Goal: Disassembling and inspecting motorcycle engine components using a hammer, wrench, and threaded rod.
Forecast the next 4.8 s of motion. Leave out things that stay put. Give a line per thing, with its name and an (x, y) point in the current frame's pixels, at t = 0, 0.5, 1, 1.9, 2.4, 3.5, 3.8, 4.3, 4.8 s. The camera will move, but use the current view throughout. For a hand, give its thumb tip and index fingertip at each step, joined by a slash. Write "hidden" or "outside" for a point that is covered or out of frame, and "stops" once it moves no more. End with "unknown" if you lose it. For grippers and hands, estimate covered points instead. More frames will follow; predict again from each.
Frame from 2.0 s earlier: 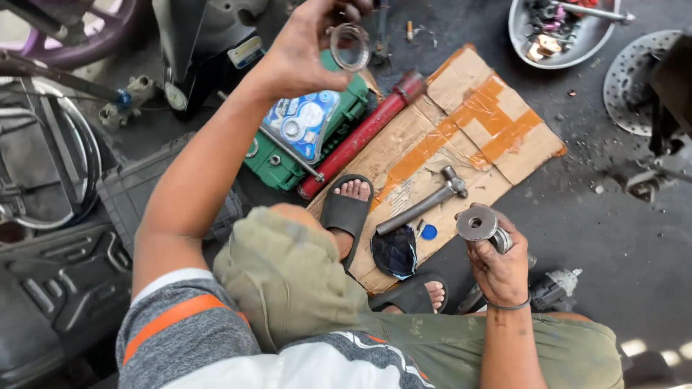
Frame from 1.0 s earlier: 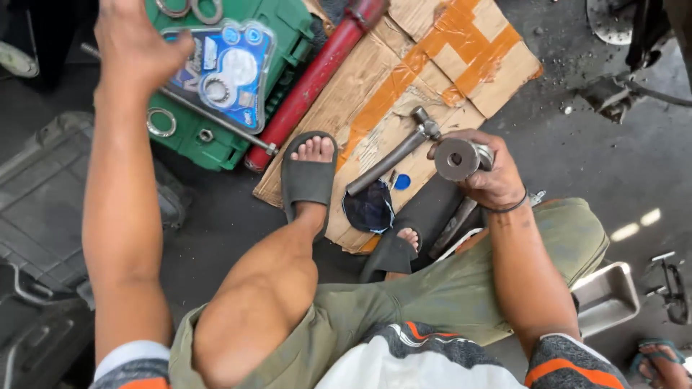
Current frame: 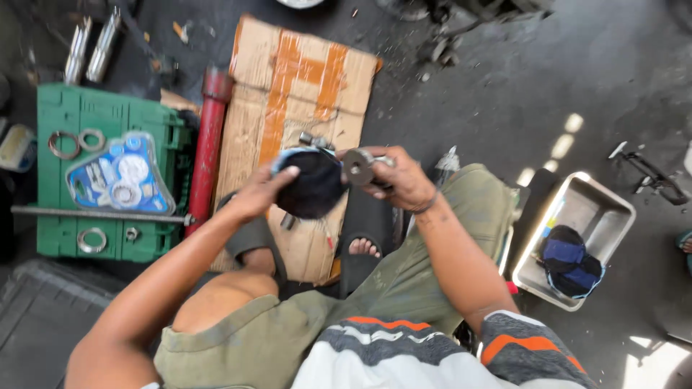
large flat steel washer: (358, 166) hidden hidden (384, 170) (381, 158) hidden hidden (384, 179) (384, 172)
stack of metal washers and spacers: (382, 165) hidden hidden (402, 198) (403, 186) hidden hidden (396, 210) (396, 201)
black cloth with light blue trim: (310, 183) (400, 148) (458, 136) (345, 138) (360, 141) (386, 168) (379, 183) (341, 146) (350, 182)
left hand: (304, 168)/(310, 167) (402, 158)/(414, 117) (451, 117)/(460, 110) (322, 127)/(337, 115) (341, 138)/(362, 147) (383, 155)/(392, 152) (390, 195)/(395, 154) (326, 135)/(339, 120) (370, 187)/(373, 157)
right hand: (376, 162)/(342, 154) (371, 145)/(370, 139) (442, 134)/(434, 154) (399, 171)/(386, 169) (391, 164)/(391, 165) (396, 176)/(392, 182) (396, 172)/(391, 182) (405, 177)/(384, 171) (407, 177)/(381, 168)

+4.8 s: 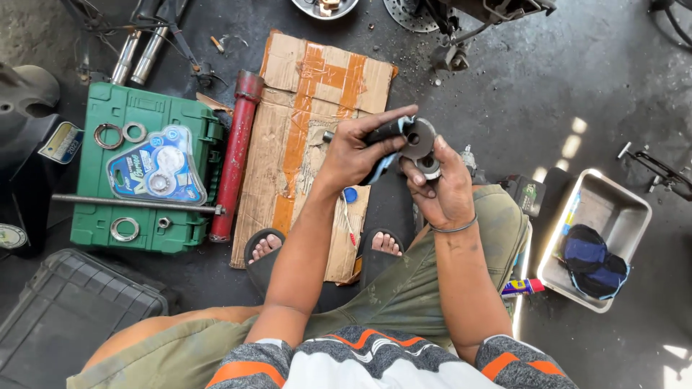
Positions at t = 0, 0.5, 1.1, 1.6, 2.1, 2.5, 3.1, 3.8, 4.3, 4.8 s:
large flat steel washer: (416, 138) (386, 157) (362, 183) (318, 214) (313, 209) (316, 212) (314, 211) (311, 216) (152, 206) (26, 277)
stack of metal washers and spacers: (428, 166) (399, 183) (376, 199) (332, 229) (333, 221) (337, 228) (341, 216) (339, 222) (325, 206) (238, 215)
black cloth with light blue trim: (385, 146) (309, 143) (270, 260) stops
shiny silver bearing race: (124, 229) (124, 229) (124, 229) (124, 229) (205, 203) (311, 205) (309, 211) (307, 216) (142, 209) (21, 283)
left hand: (408, 142)/(412, 111) (327, 111)/(306, 120) (224, 242)/(224, 241) (142, 230)/(116, 220) (207, 219)/(187, 195) (315, 227)/(295, 194) (311, 223)/(311, 193) (309, 221)/(308, 199) (173, 214)/(137, 195) (44, 283)/(5, 275)
right hand: (439, 141)/(413, 136) (410, 147)/(376, 153) (376, 169)/(355, 180) (327, 201)/(311, 217) (327, 199)/(309, 200) (337, 208)/(322, 207) (316, 213)/(316, 210) (316, 220)/(315, 215) (319, 216)/(323, 199) (136, 242)/(114, 234)

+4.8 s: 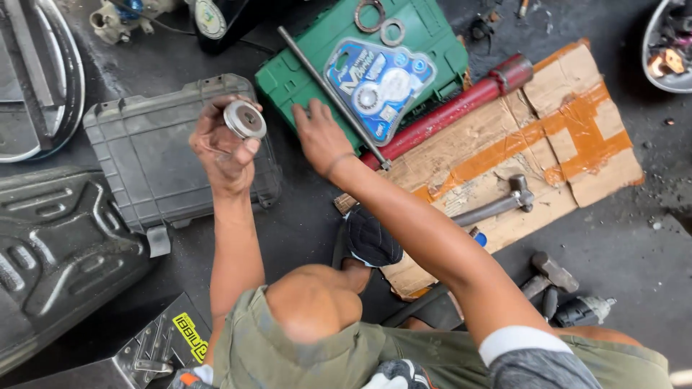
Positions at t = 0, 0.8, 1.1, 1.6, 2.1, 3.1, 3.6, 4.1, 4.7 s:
large flat steel washer: (249, 118) (246, 126) (259, 120) (280, 92) (414, 124) outside outside outside outside
stack of metal washers and spacers: (413, 198) (293, 100) stops
shiny silver bearing race: (243, 121) (241, 129) (255, 122) (275, 94) (411, 118) outside outside outside outside
long threaded steel rod: (333, 97) (333, 97) (329, 91) (391, 141) (471, 204) outside outside outside (652, 331)
left hand: (259, 137)/(233, 98) (251, 145)/(233, 112) (258, 139)/(249, 104) (281, 106)/(270, 75) (406, 142)/(429, 100) outside outside outside outside
right hand: (302, 128)/(294, 106) (342, 152)/(350, 134) (368, 160)/(377, 142) (439, 200)/(438, 189) (566, 334)/(574, 319) outside outside outside outside

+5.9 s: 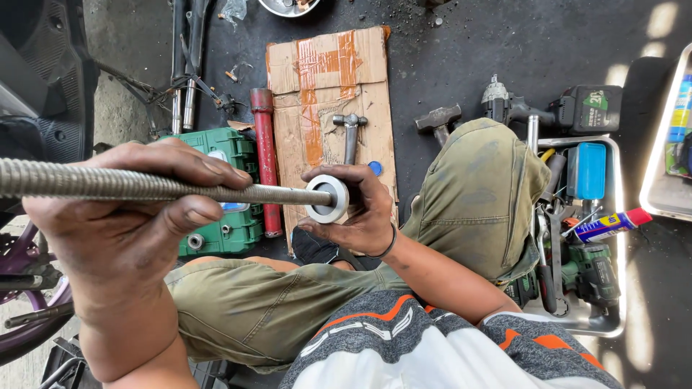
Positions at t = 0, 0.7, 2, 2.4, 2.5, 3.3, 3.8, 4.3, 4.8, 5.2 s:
large flat steel washer: (339, 199) (324, 194) hidden hidden hidden (302, 207) (288, 193) (287, 192) (290, 192) (294, 192)
stack of metal washers and spacers: (195, 242) (195, 242) (195, 242) (195, 242) (195, 242) (195, 242) (188, 242) (163, 242) (169, 237) (175, 235)
shiny silver bearing race: (325, 199) (312, 193) (300, 193) (301, 198) (301, 199) (302, 207) (288, 193) (287, 192) (290, 192) (294, 192)
long threaded steel rod: (178, 189) (177, 178) (148, 188) (317, 98) (322, 79) (321, 172) (312, 176) (309, 176) (312, 176) (315, 174)
left hand: (224, 204)/(210, 180) (130, 179)/(138, 156) (246, 218)/(246, 193) (293, 175)/(282, 169) (294, 176)/(274, 156) (219, 242)/(199, 231) (209, 244)/(194, 232) (188, 244)/(172, 232) (192, 241)/(166, 222) (185, 237)/(173, 223)
right hand: (304, 232)/(329, 174) (332, 214)/(326, 180) (321, 195)/(299, 183) (315, 170)/(321, 162) (319, 160)/(325, 156) (313, 198)/(309, 188) (301, 190)/(300, 182) (300, 191)/(299, 182) (303, 190)/(302, 180) (307, 189)/(305, 180)

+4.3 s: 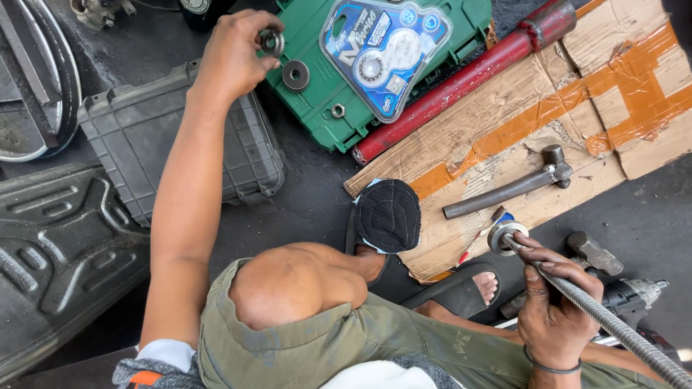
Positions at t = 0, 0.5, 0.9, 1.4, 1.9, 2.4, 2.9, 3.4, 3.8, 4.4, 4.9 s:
stack of metal washers and spacers: (270, 42) (280, 41) (284, 41) (268, 4) hidden hidden hidden hidden (300, 35) (300, 32) (295, 28)
small grey flat washer: hidden (281, 41) (285, 41) (284, 41) (289, 38) (302, 30) hidden hidden hidden hidden hidden
left hand: (282, 66)/(282, 30) (287, 62)/(287, 4) (281, 43)/(288, 8) (278, 16)/(279, 4) (305, 49)/(279, 36) (306, 46)/(293, 23) unknown

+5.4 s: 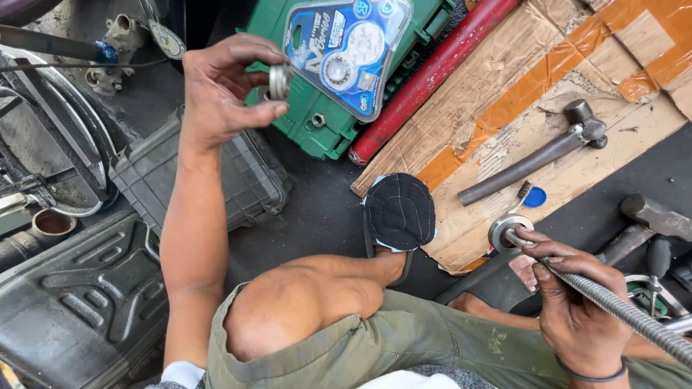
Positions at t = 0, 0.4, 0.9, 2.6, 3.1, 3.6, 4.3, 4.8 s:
stack of metal washers and spacers: (279, 83) (280, 93) (257, 51) hidden (637, 79) hidden outside hidden
shiny silver bearing race: (509, 233) (509, 234) (510, 235) (513, 271) (539, 272) outside outside hidden
long threaded steel rod: (595, 291) (593, 292) (601, 290) (566, 184) (624, 179) outside hidden hidden
left hand: (288, 101)/(281, 59) (284, 118)/(283, 68) (265, 65)/(264, 35) (635, 162)/(573, 171) (600, 166)/(561, 132) unknown
right hand: (541, 271)/(554, 265) (541, 272)/(556, 265) (540, 266)/(554, 261) (519, 256)/(533, 249) (556, 263)/(576, 246) outside unknown

